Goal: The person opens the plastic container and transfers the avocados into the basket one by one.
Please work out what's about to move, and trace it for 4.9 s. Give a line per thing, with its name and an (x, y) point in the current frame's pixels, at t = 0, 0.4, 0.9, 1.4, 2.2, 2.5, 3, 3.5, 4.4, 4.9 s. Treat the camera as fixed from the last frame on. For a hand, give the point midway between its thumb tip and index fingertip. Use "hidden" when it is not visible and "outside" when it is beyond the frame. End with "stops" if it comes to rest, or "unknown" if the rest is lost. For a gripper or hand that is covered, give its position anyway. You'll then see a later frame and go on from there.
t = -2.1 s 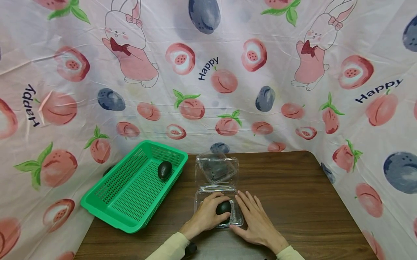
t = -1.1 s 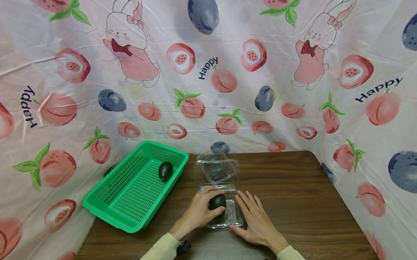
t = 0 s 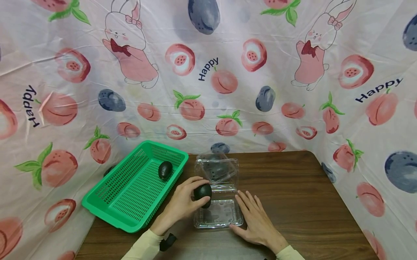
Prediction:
dark green avocado: (202, 192) (192, 188) (181, 181) (171, 173) (161, 167) (156, 165) (152, 162) (149, 161) stops
left hand: (202, 189) (192, 185) (180, 178) (170, 171) (159, 164) (155, 162) (151, 159) (148, 157) stops

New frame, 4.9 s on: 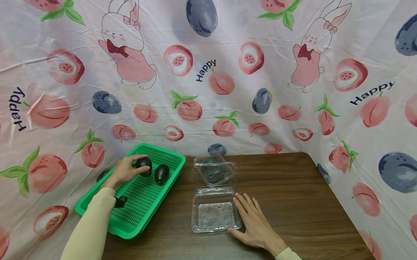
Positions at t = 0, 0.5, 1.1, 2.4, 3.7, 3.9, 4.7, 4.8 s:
left hand: (142, 161) (143, 161) (147, 162) (147, 165) (148, 157) (147, 157) (151, 157) (152, 158)

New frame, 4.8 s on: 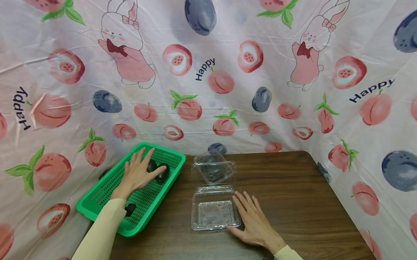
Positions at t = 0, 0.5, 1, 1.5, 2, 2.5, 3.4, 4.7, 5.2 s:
clear plastic clamshell container: (215, 199) (215, 199) (215, 199) (215, 199) (215, 199) (215, 198) (218, 199) (238, 196) (246, 192)
left hand: (152, 157) (162, 166) (172, 178) (187, 190) (194, 203) (195, 209) unknown
right hand: (223, 210) (223, 210) (223, 210) (223, 210) (223, 210) (224, 210) (227, 211) (246, 206) (254, 202)

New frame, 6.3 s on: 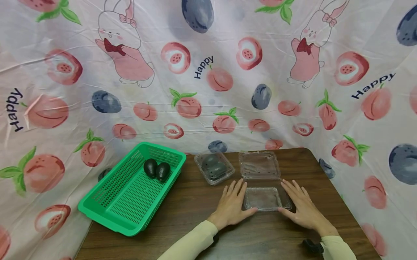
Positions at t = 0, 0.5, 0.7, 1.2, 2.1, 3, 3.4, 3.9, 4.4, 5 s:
clear plastic clamshell container: (262, 186) (268, 183) (270, 182) (275, 179) (282, 176) (281, 173) (280, 168) stops
left hand: (244, 194) (250, 190) (253, 189) (258, 185) (264, 181) (266, 180) (265, 177) (261, 174) (249, 170) (225, 161)
right hand: (271, 194) (277, 191) (279, 190) (284, 188) (291, 185) (293, 179) (292, 176) (290, 172) (281, 171) (263, 172)

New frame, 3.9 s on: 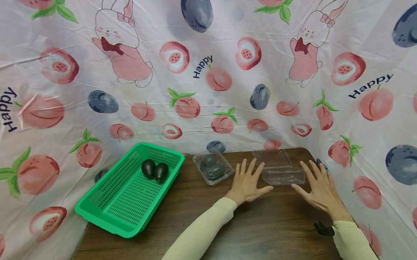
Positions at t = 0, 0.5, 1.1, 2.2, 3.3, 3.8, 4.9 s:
clear plastic container of avocados: (213, 168) (213, 168) (213, 168) (213, 168) (215, 168) (215, 170) (218, 180)
left hand: (260, 174) (248, 170) (223, 161) (206, 159) (204, 158) (203, 162) (204, 180)
right hand: (288, 172) (279, 171) (262, 172) (227, 174) (214, 172) (217, 174) unknown

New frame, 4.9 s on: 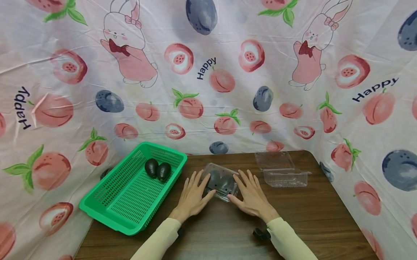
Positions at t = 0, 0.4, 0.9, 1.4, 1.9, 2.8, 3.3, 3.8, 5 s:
clear plastic container of avocados: (220, 182) (221, 187) (223, 193) (222, 197) stops
left hand: (205, 181) (205, 189) (206, 198) (206, 205) (206, 208) (211, 204) (210, 203) stops

